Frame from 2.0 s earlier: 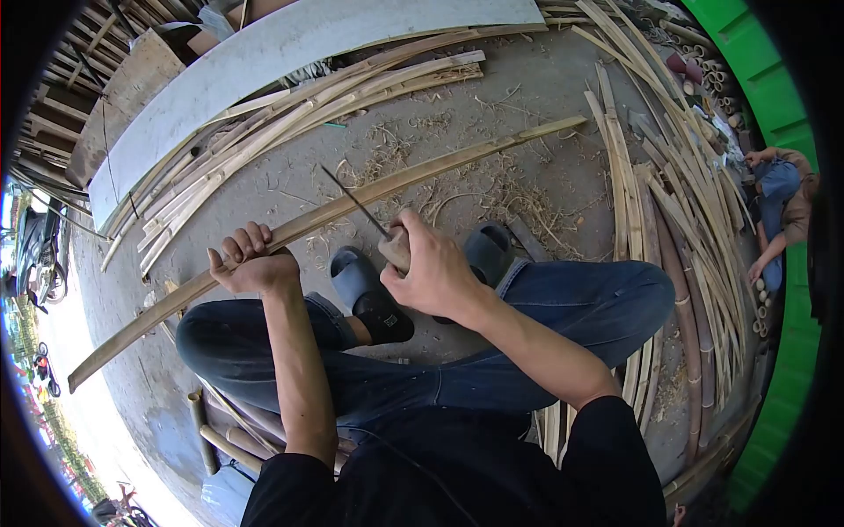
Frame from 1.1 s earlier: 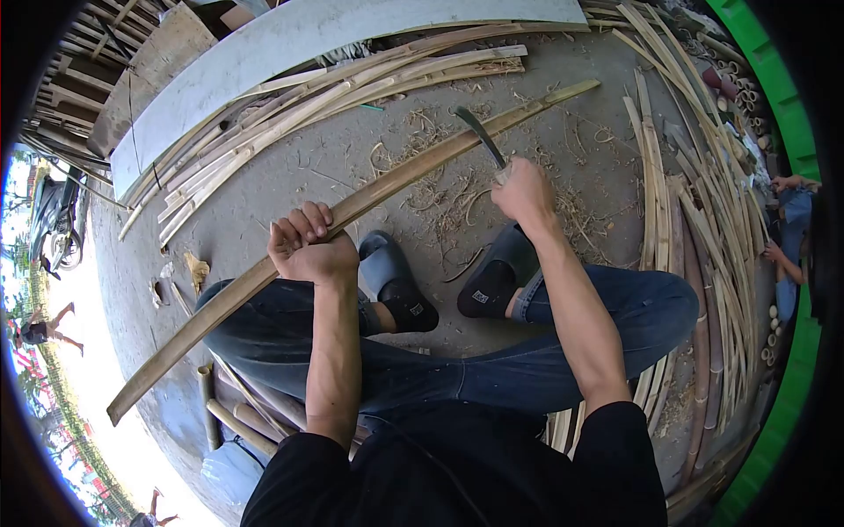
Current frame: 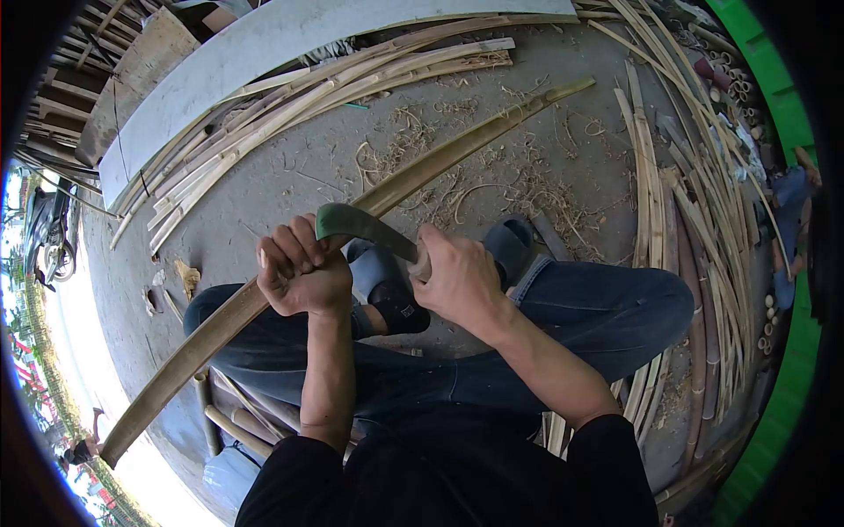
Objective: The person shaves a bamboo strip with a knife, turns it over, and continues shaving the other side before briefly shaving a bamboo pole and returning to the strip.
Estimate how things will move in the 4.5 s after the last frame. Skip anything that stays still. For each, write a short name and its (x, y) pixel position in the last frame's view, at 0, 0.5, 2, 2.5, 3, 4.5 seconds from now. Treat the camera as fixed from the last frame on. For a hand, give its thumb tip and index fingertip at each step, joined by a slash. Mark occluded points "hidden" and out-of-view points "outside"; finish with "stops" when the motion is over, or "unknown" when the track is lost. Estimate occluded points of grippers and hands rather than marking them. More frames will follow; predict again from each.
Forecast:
long flat bamboo strip: (369, 206) (327, 212) (325, 202) (307, 199) (297, 202) (292, 188)
curved knife with wooden handle: (390, 240) (420, 178) (483, 158) (480, 160) (536, 138) (493, 122)
left hand: (260, 254)/(289, 270) (172, 283)/(200, 307) (102, 299)/(119, 320) (94, 289)/(98, 302) (79, 295)/(88, 288) (91, 282)/(105, 286)
right hand: (424, 272)/(433, 246) (435, 204)/(450, 187) (489, 184)/(495, 179) (484, 190)/(491, 180) (522, 160)/(531, 157) (474, 161)/(480, 150)

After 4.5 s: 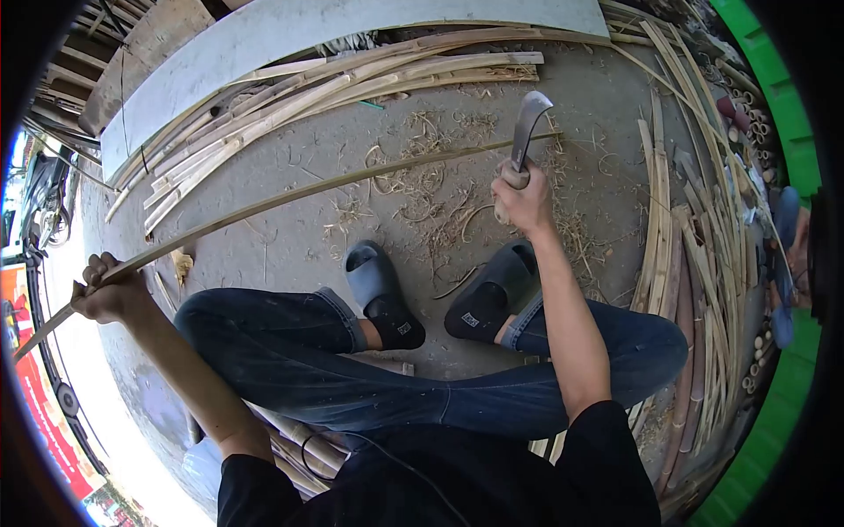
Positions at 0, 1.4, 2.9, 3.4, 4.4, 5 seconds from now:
long flat bamboo strip: (297, 194) (318, 194) (314, 202) (318, 209) (315, 217) (319, 216)
curved knife with wooden handle: (520, 148) (475, 176) (480, 191) (500, 183) (464, 204) (504, 185)
left hand: (78, 283)/(93, 288) (113, 265)/(121, 276) (100, 305)/(101, 293) (92, 303)/(100, 297) (92, 315)/(98, 310) (100, 313)/(104, 307)
right hand: (494, 187)/(501, 175) (480, 182)/(482, 203) (472, 200)/(477, 220) (487, 192)/(486, 212) (460, 217)/(463, 231) (487, 196)/(490, 214)

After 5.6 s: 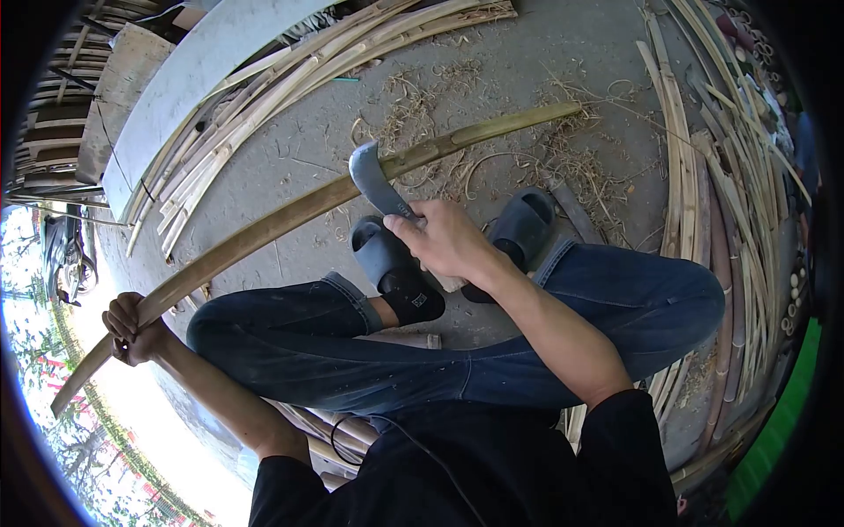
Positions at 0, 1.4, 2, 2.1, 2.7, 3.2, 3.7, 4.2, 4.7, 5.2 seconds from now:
long flat bamboo strip: (306, 207) (307, 218) (315, 199) (319, 192) (337, 197) (317, 209) (315, 197) (293, 206) (292, 211) (295, 215)
curved knife with wooden handle: (392, 202) (393, 211) (473, 163) (529, 145) (500, 144) (581, 126) (418, 144) (445, 144) (429, 154) (474, 139)
left hand: (115, 341)/(120, 338) (118, 348)/(124, 345) (113, 335)/(114, 321) (109, 318)/(112, 303) (119, 321)/(126, 332) (114, 331)/(117, 313) (102, 371)/(104, 351) (107, 356)/(113, 335) (112, 375)/(116, 351) (104, 381)/(110, 364)
right hand: (394, 220)/(408, 228) (392, 232)/(405, 233) (463, 188)/(464, 201) (515, 163)/(522, 165) (503, 178)/(520, 161) (583, 150)/(595, 139) (452, 176)/(455, 135) (464, 177)/(470, 150) (470, 171)/(467, 151) (500, 176)/(500, 145)

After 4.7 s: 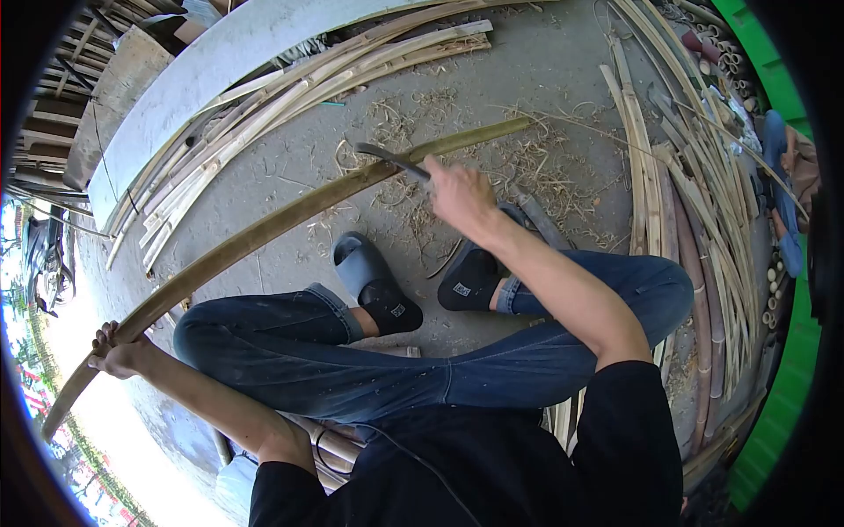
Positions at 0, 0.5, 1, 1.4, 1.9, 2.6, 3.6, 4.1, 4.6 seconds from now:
long flat bamboo strip: (280, 221) (281, 227) (284, 230) (283, 257) (288, 232) (285, 228) (202, 183) (221, 101) (238, 123)
curved knife with wooden handle: (409, 167) (449, 154) (444, 159) (482, 155) (453, 175) (445, 173) (451, 122) (461, 126) (423, 121)
left hand: (92, 367)/(98, 343) (84, 374)/(92, 355) (84, 386)/(95, 372) (82, 400)/(92, 385) (84, 399)/(93, 376) (75, 398)/(84, 371) unknown
right hand: (446, 183)/(443, 165) (472, 186)/(472, 159) (474, 181)/(467, 152) (506, 177)/(503, 158) (481, 206)/(476, 180) (481, 213)/(475, 181) (460, 167)/(474, 142) (451, 172)/(465, 157) (429, 170)/(445, 144)

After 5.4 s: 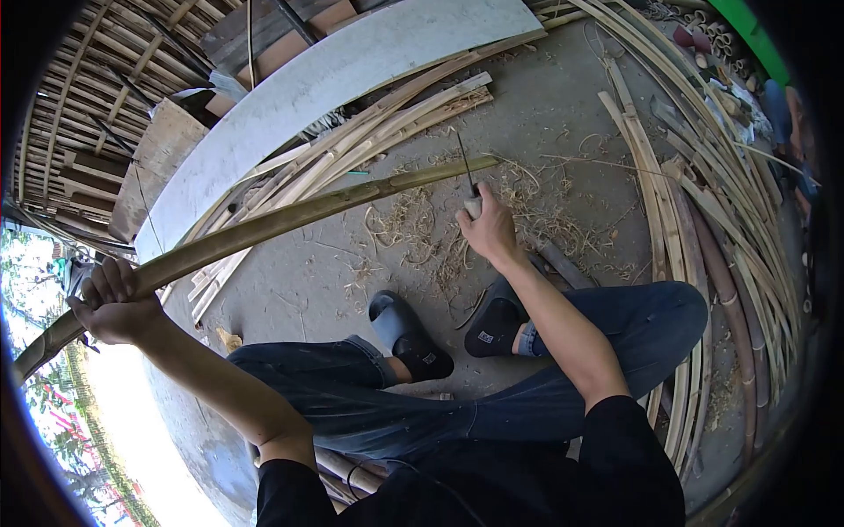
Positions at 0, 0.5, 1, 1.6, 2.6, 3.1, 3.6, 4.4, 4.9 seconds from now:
long flat bamboo strip: (270, 224) (276, 238) (297, 234) (292, 237) (262, 222) (259, 248) (259, 246) (262, 266) (261, 307)
curved knife with wooden handle: (471, 180) (481, 198) (431, 273) (463, 218) (524, 161) (411, 200) (449, 182) (443, 195) (494, 193)
left hand: (69, 297)/(96, 300) (78, 296)/(98, 301) (97, 275)/(115, 278) (106, 272)/(121, 279) (87, 351)/(104, 303) (77, 370)/(95, 324) (84, 346)/(106, 312) (76, 367)/(93, 335) (77, 421)/(87, 388)
right hand: (463, 216)/(478, 194) (468, 219)/(486, 206) (422, 301)/(439, 282) (467, 239)/(480, 226) (507, 187)/(519, 182) (406, 239)/(421, 215) (448, 210)/(459, 187) (465, 220)/(469, 200) (495, 216)/(504, 206)

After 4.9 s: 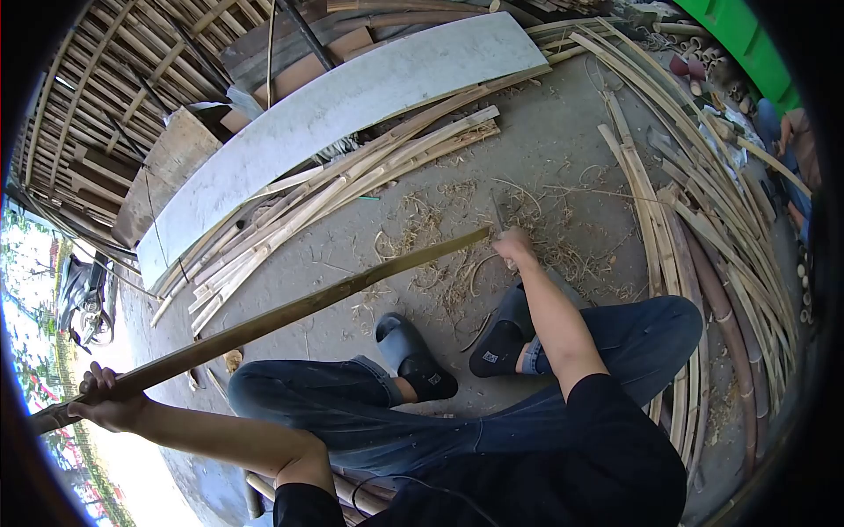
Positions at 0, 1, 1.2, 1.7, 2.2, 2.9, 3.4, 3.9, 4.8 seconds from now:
long flat bamboo strip: (277, 318) (256, 322) (258, 312) (285, 304) (291, 307) (287, 314) (288, 299) stops
curved knife with wooden handle: (500, 221) (489, 221) (496, 225) (505, 226) (490, 238) (500, 237) (432, 269) (493, 230) (424, 251)
left hand: (73, 411)/(88, 380) (78, 448)/(86, 418) (77, 438)/(89, 403) (86, 435)/(99, 410) (82, 404)/(103, 385) (97, 391)/(112, 378) (102, 355)/(115, 370) (113, 353)/(121, 365) (124, 347)/(131, 359)
right hand: (501, 243)/(509, 233) (486, 248)/(497, 237) (486, 245)/(499, 235) (490, 245)/(504, 239) (486, 260)/(497, 248) (488, 258)/(503, 251) (425, 294)/(438, 278) (482, 242)/(489, 241) (431, 255)/(432, 270)

